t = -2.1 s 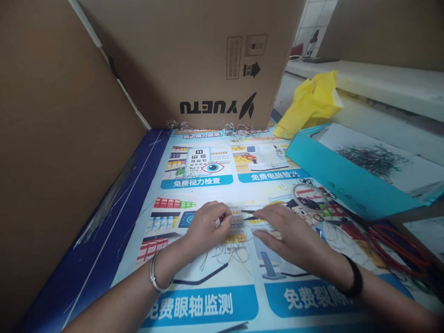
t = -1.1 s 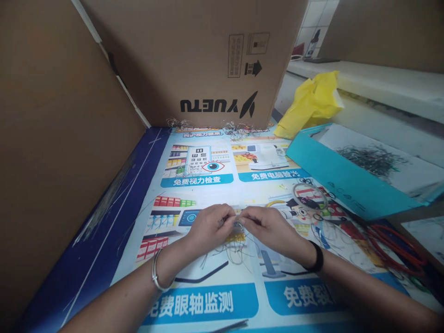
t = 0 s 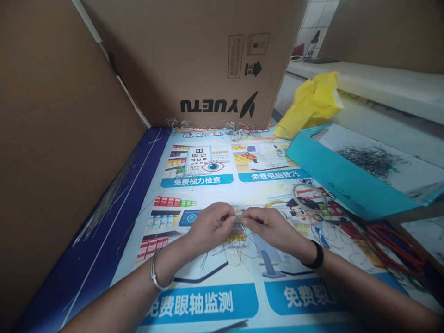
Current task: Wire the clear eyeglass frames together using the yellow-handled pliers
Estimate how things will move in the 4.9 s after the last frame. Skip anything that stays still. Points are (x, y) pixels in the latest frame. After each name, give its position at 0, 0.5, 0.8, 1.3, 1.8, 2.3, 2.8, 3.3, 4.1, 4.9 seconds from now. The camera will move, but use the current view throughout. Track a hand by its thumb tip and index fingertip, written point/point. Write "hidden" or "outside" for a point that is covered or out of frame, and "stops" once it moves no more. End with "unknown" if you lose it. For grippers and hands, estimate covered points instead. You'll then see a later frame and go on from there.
right hand: (243, 219)/(242, 228) (242, 218)/(243, 229) (243, 218)/(243, 229) (266, 220)/(264, 216) (240, 234)/(238, 220) (241, 227)/(241, 224) (246, 228)/(243, 227) (245, 227)/(243, 227) (243, 227)/(242, 227) (276, 227)/(265, 206)

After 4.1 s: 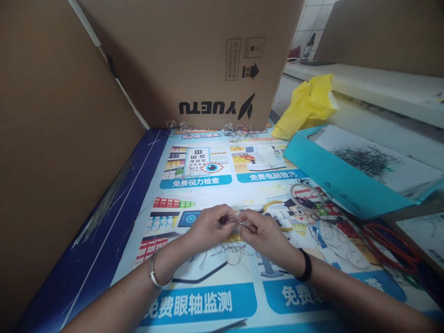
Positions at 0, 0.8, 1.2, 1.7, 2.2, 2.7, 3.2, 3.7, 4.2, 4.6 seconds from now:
yellow-handled pliers: (266, 209) (266, 209) (265, 210) (264, 217) (260, 219) (260, 221) (262, 222) (262, 225) (262, 228) (266, 231)
clear eyeglass frames with wires: (236, 224) (234, 220) (234, 215) (234, 215) (234, 215) (235, 217) stops
right hand: (242, 228)/(240, 228) (275, 227)/(264, 206) (274, 219)/(266, 214) (257, 228)/(260, 220) (255, 228)/(259, 221) (256, 225)/(259, 223) (261, 225)/(261, 223) (261, 226)/(259, 224) (261, 228)/(261, 230) (257, 230)/(263, 232)

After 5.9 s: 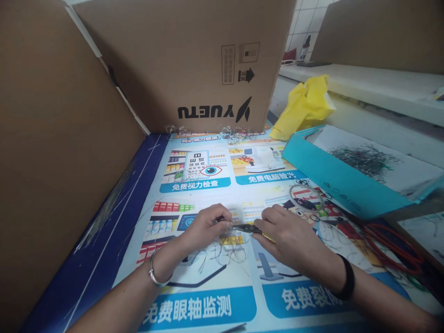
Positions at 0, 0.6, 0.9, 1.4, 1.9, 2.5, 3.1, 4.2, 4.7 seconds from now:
left hand: (230, 223)/(230, 225) (230, 222)/(229, 226) (230, 221)/(228, 226) (229, 221)/(228, 225) (230, 218)/(228, 220) (231, 221)/(228, 224) (230, 221)/(227, 225) (230, 219)/(230, 222) (227, 214)/(226, 220)

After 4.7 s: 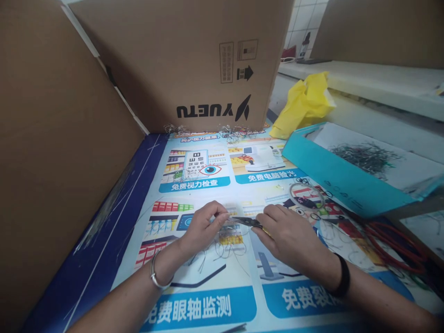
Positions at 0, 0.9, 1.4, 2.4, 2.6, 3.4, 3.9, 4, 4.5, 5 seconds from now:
yellow-handled pliers: (255, 223) (251, 224) (257, 219) (239, 242) (238, 242) (250, 210) (253, 203) (252, 204) (251, 206) (249, 207)
clear eyeglass frames with wires: (231, 219) (232, 220) (228, 218) (219, 213) (219, 214) (223, 214) (226, 213) (226, 213) (225, 214) (225, 217)
left hand: (227, 214)/(226, 220) (228, 215)/(227, 222) (222, 208)/(221, 215) (212, 199)/(212, 205) (212, 199)/(213, 205) (217, 203)/(220, 210) (218, 206)/(220, 211) (219, 207)/(221, 211) stops
right hand: (256, 227)/(261, 227) (252, 227)/(257, 228) (255, 223)/(259, 220) (237, 244)/(247, 247) (236, 244)/(245, 247) (251, 214)/(257, 214) (256, 207)/(262, 206) (255, 208)/(260, 206) (251, 210)/(254, 207) (248, 212)/(246, 206)

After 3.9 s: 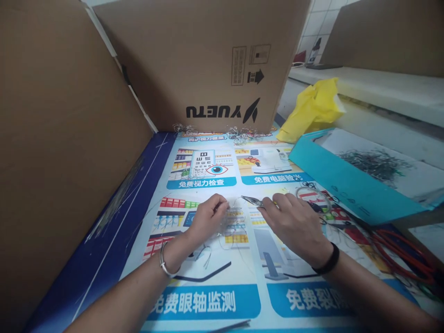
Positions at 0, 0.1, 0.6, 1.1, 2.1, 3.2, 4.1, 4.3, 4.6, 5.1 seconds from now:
yellow-handled pliers: (259, 203) (259, 205) (257, 206) (256, 208) (254, 210) (250, 215) (254, 211) (254, 212) (256, 209) (250, 216)
right hand: (263, 207)/(268, 207) (262, 209)/(267, 207) (258, 210)/(261, 208) (255, 213)/(253, 206) (253, 215)/(250, 211) (251, 217)/(253, 214) (253, 215)/(252, 210) (253, 215)/(252, 211) (256, 213)/(254, 208) (251, 218)/(252, 215)

